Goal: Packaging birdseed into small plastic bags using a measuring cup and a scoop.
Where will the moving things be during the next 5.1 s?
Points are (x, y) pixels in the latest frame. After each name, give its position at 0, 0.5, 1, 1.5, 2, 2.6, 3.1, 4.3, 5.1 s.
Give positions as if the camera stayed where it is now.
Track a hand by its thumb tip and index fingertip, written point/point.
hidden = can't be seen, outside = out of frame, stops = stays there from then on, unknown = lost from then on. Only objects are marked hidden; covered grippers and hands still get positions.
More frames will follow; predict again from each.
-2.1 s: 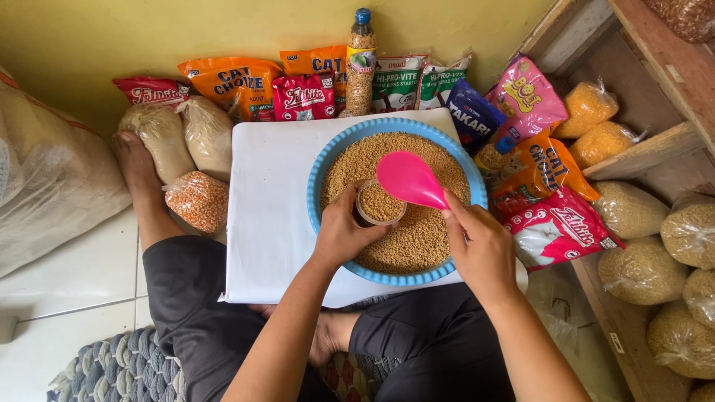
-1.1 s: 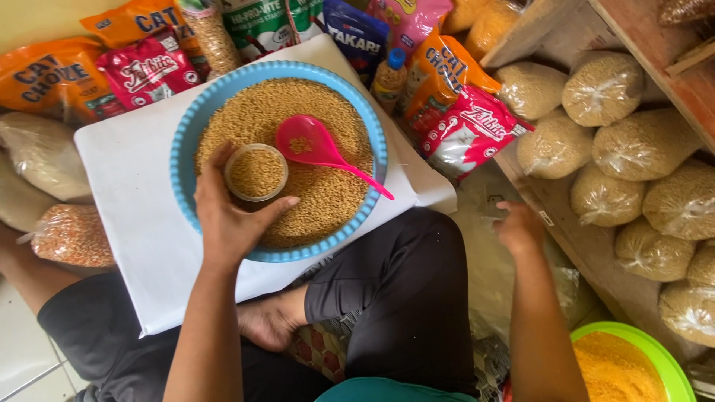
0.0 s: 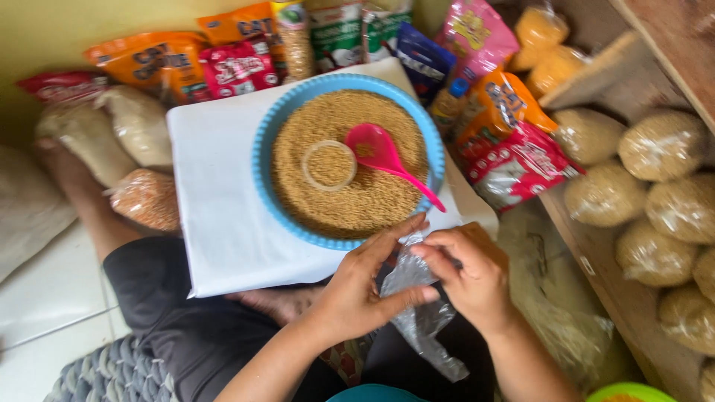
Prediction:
clear plastic measuring cup: (330, 165) (330, 165) (330, 165) (330, 165) (300, 192) (266, 224) (254, 189) (205, 151) (245, 150)
small clear plastic bag: (419, 307) (335, 335) (281, 313) (215, 246) (247, 228) (246, 265) (228, 240) (211, 190) (219, 185)
left hand: (426, 299)/(419, 217) (330, 292)/(338, 303) (258, 294)/(243, 276) (163, 247)/(161, 230) (192, 212)/(217, 184) (222, 243)/(243, 204) (214, 214)/(235, 171) (185, 170)/(187, 125) (197, 172)/(183, 143)
right hand: (420, 254)/(428, 242) (347, 292)/(352, 293) (296, 324)/(298, 321) (319, 207)/(345, 145) (284, 232)/(291, 159) (274, 255)/(268, 191) (250, 218)/(259, 158) (216, 174)/(178, 118) (233, 156)/(237, 96)

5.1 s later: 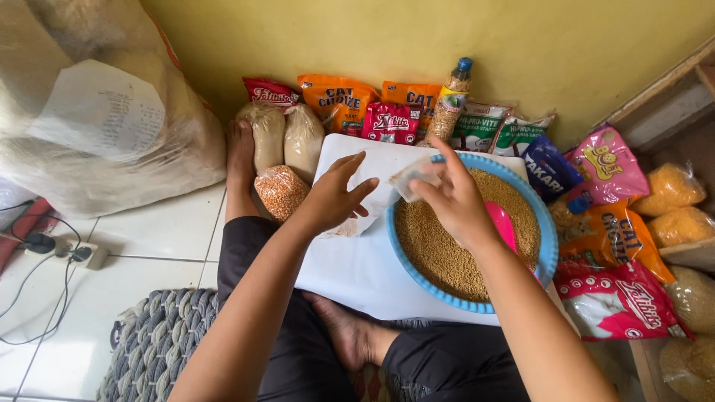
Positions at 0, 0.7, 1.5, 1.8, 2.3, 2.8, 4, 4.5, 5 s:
pink plastic scoop: (502, 227) (500, 229) (503, 230) (530, 228) (497, 224) (495, 220) (525, 234) (491, 231) (492, 229)
clear plastic measuring cup: (417, 180) (468, 223) (456, 227) (458, 229) (459, 236) stops
left hand: (371, 181)/(362, 157) (481, 246)/(457, 192) (469, 251)/(446, 200) (471, 252)/(447, 201) (474, 258)/(447, 204) stops
right hand: (411, 181)/(427, 139) (496, 260)/(510, 235) (518, 259)/(512, 261) (547, 261)/(545, 251) (523, 257)/(524, 241) (526, 257)/(526, 239) (556, 274)/(555, 261) (521, 265)/(519, 251) (523, 264)/(524, 250)

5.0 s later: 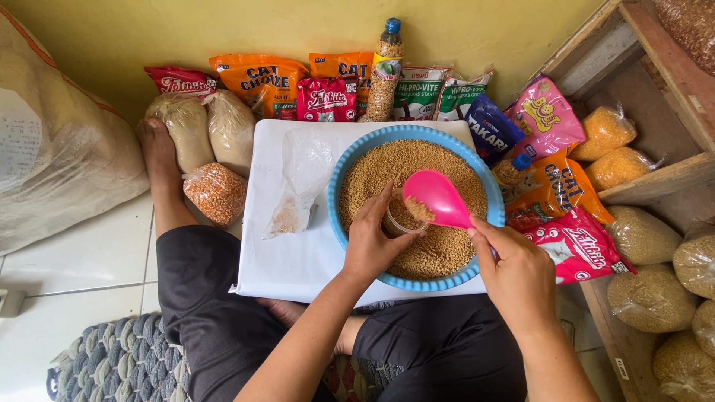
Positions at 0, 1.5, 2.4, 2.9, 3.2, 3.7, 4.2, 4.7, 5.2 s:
pink plastic scoop: (438, 201) (437, 197) (472, 188) (442, 196) (442, 193) (454, 216) (463, 191) (431, 195) (443, 208)
left hand: (423, 236)/(391, 181) (421, 237)/(389, 181) (420, 235)/(386, 180) (420, 235)/(386, 180) (421, 235)/(387, 180) (422, 236)/(387, 180) (423, 233)/(377, 172) (417, 232)/(372, 173) (423, 233)/(389, 183)
right hand: (473, 233)/(472, 218) (474, 235)/(468, 213) (498, 223)/(494, 206) (480, 229)/(472, 208) (481, 227)/(473, 206) (479, 243)/(471, 244) (495, 227)/(491, 209) (469, 228)/(461, 210) (465, 231)/(459, 227)

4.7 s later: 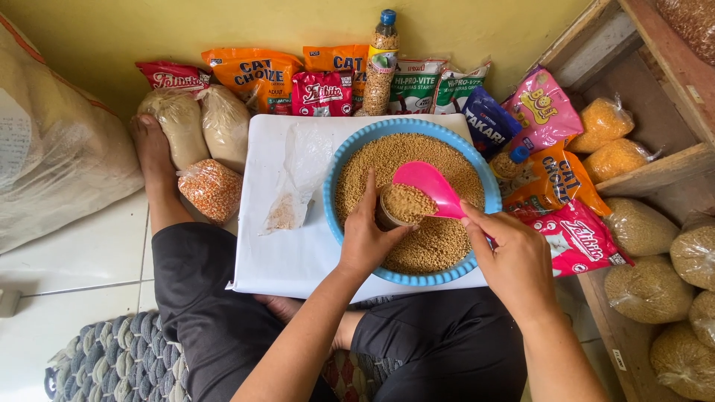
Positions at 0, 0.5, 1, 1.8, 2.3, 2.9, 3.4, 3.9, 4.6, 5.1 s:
pink plastic scoop: (429, 191) (441, 204) (449, 179) (428, 194) (426, 196) (424, 183) (439, 186) (442, 187) (436, 179) (448, 180)
left hand: (414, 228)/(370, 169) (420, 229)/(386, 179) (416, 229)/(384, 179) (417, 229)/(362, 166) (418, 227)/(362, 165) stops
right hand: (467, 224)/(459, 206) (463, 227)/(457, 223) (485, 214)/(480, 194) (461, 230)/(457, 209) (463, 233)/(460, 211) (452, 217)/(451, 201) (468, 219)/(469, 199) (473, 222)/(474, 201) (465, 215)/(467, 195) (474, 217)/(476, 197)

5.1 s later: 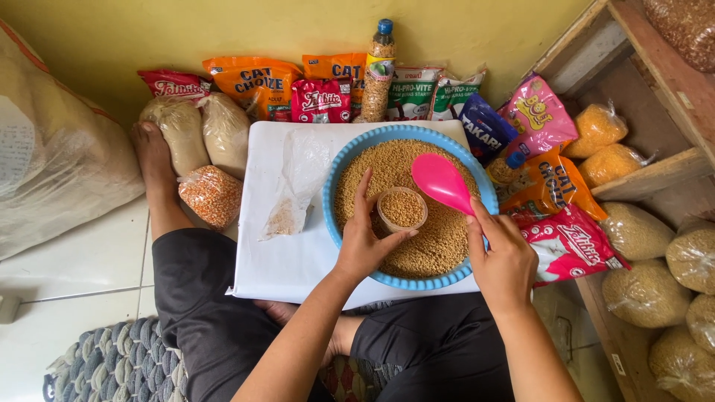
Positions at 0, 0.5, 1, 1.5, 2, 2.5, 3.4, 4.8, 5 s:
pink plastic scoop: (445, 184) (422, 208) (413, 209) (442, 220) (435, 221) (424, 223) stops
clear plastic measuring cup: (401, 210) (398, 217) (398, 221) (404, 207) (410, 188) (323, 162) (318, 174) (394, 177) (409, 193)
small clear plastic bag: (295, 186) (295, 186) (295, 186) (295, 186) (295, 186) (296, 215) (288, 211) (289, 192) (289, 192)
left hand: (417, 235)/(366, 170) (415, 238)/(365, 172) (415, 238)/(364, 173) (419, 235)/(363, 165) (348, 158)/(336, 155) (292, 183)/(297, 148) (287, 186)/(295, 146) (408, 218)/(360, 147) (431, 222)/(398, 168)
right hand: (470, 221)/(472, 202) (456, 239)/(450, 226) (455, 235)/(441, 226) (440, 238)/(448, 209) (386, 220)/(410, 160) (312, 198)/(324, 138) (311, 201)/(317, 153) (367, 213)/(388, 157) (403, 231)/(420, 179)

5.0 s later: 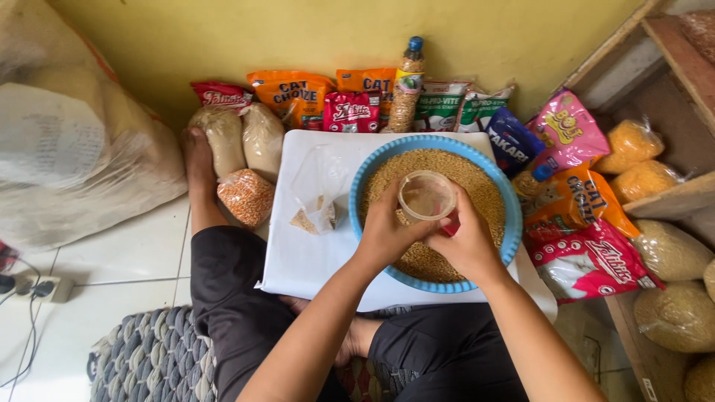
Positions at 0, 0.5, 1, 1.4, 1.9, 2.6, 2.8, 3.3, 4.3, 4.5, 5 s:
pink plastic scoop: (450, 223) (457, 224) (500, 198) (465, 208) (455, 196) (474, 178) (469, 181) (481, 196) (470, 185) (487, 197) (472, 193)
clear plastic measuring cup: (427, 197) (410, 207) (410, 210) (411, 211) (419, 214) stops
left hand: (447, 225)/(417, 173) (422, 225)/(395, 193) (422, 230)/(394, 197) (424, 231)/(396, 197) (428, 238)/(405, 203) stops
right hand: (420, 233)/(438, 184) (475, 255)/(481, 254) (528, 229)/(532, 217) (487, 237)/(486, 219) (485, 234)/(485, 207) (506, 210)/(503, 191) (490, 206)/(489, 190) (510, 233)/(509, 211) (507, 221)/(503, 198) (512, 226)/(514, 212) (506, 228)/(505, 209)

